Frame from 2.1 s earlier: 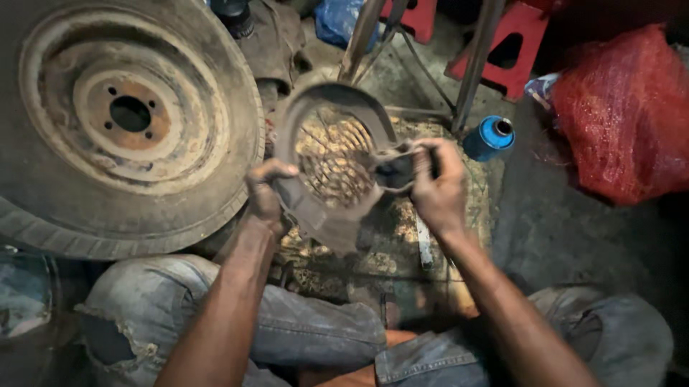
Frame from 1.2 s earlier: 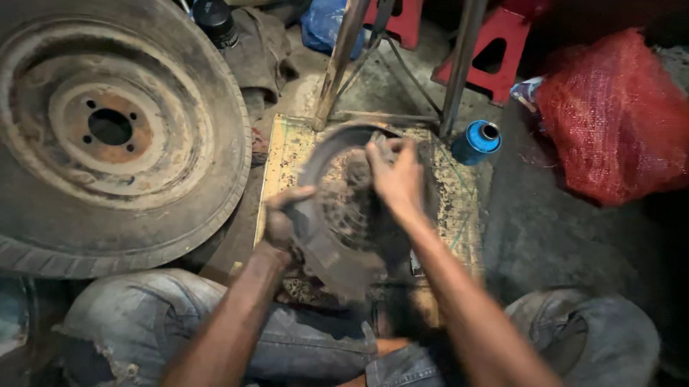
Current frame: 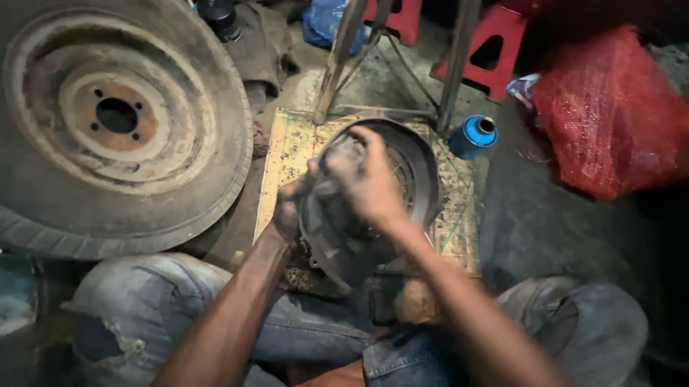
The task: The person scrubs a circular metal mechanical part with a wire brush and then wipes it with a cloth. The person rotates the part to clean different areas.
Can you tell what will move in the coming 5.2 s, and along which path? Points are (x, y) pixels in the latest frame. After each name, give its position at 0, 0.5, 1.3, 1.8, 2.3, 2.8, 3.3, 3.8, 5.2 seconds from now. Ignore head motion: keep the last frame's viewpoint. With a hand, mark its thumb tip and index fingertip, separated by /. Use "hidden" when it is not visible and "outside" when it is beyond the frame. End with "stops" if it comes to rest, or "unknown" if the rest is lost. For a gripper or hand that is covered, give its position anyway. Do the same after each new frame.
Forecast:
round dark fan cover with grille: (366, 199) (351, 185) (357, 171) (352, 177) (345, 183) (356, 204) (336, 200) (333, 184) (352, 183)
dirty grey cloth rag: (339, 177) (376, 225) (336, 219) (336, 223) (328, 220) (347, 149) (383, 174) (384, 169) (319, 231)
left hand: (305, 168)/(338, 167) (286, 159)/(320, 157) (290, 161)/(321, 159) (295, 156)/(326, 157) (302, 158)/(338, 155) (299, 182)/(330, 182) (307, 176)/(328, 174) (287, 170)/(302, 172) (300, 167)/(322, 166)
right hand: (339, 162)/(355, 134) (390, 236)/(361, 220) (354, 219)/(330, 197) (365, 246)/(333, 236) (334, 247)/(321, 213) (378, 175)/(348, 141) (397, 191)/(384, 164) (391, 203)/(377, 177) (332, 245)/(323, 232)

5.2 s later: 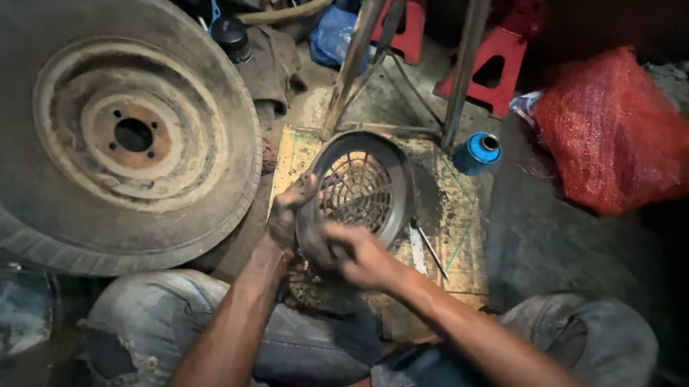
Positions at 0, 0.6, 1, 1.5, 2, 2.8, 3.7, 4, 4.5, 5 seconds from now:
round dark fan cover with grille: (353, 197) (344, 197) (351, 205) (348, 214) (344, 195) (342, 192) (340, 191) (329, 194) (350, 172) (354, 167)
dirty grey cloth rag: (321, 245) (335, 238) (369, 170) (360, 164) (335, 238) (380, 151) (386, 192) (346, 243) (309, 207) (478, 157)
left hand: (303, 182)/(324, 180) (290, 191)/(322, 187) (301, 199)/(316, 203) (307, 204)/(320, 202) (309, 204)/(320, 188) (302, 191)/(317, 174) (288, 190)/(303, 165) (269, 183)/(286, 169) (287, 177)/(309, 168) (348, 240)/(373, 191)
right hand: (334, 258)/(325, 246) (357, 255)/(335, 238) (388, 209)/(353, 168) (389, 199)/(356, 162) (344, 219)/(344, 231) (381, 155)/(387, 144) (389, 215)/(391, 202) (352, 252)/(346, 251) (310, 237)/(300, 214) (480, 155)/(478, 155)

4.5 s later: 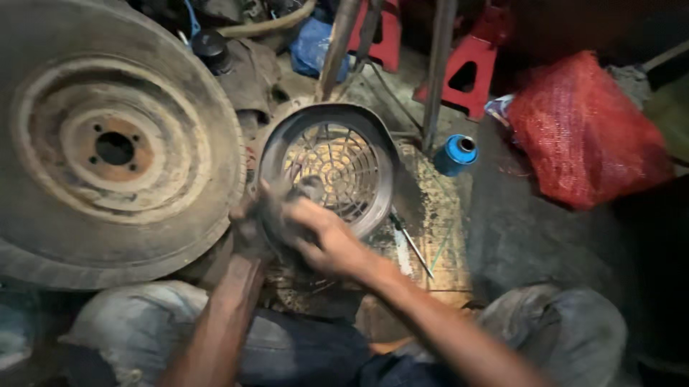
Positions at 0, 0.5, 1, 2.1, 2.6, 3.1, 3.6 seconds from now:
round dark fan cover with grille: (328, 177) (330, 172) (334, 190) (380, 264) (375, 264) (294, 138) (301, 178)
dirty grey cloth rag: (289, 213) (452, 160) (377, 212) (346, 215) (334, 226) (420, 199) (374, 248)
left hand: (266, 184)/(288, 174) (327, 244)/(348, 194) (330, 263)/(368, 216) (375, 311)/(410, 303) (382, 320)/(412, 303) (298, 186)/(280, 128) (291, 183)/(281, 146)
right hand: (290, 242)/(280, 219) (454, 159)/(453, 158) (376, 227)/(382, 208) (351, 224)/(344, 216) (343, 243)/(328, 229) (428, 169)/(423, 178) (431, 234)/(443, 197)

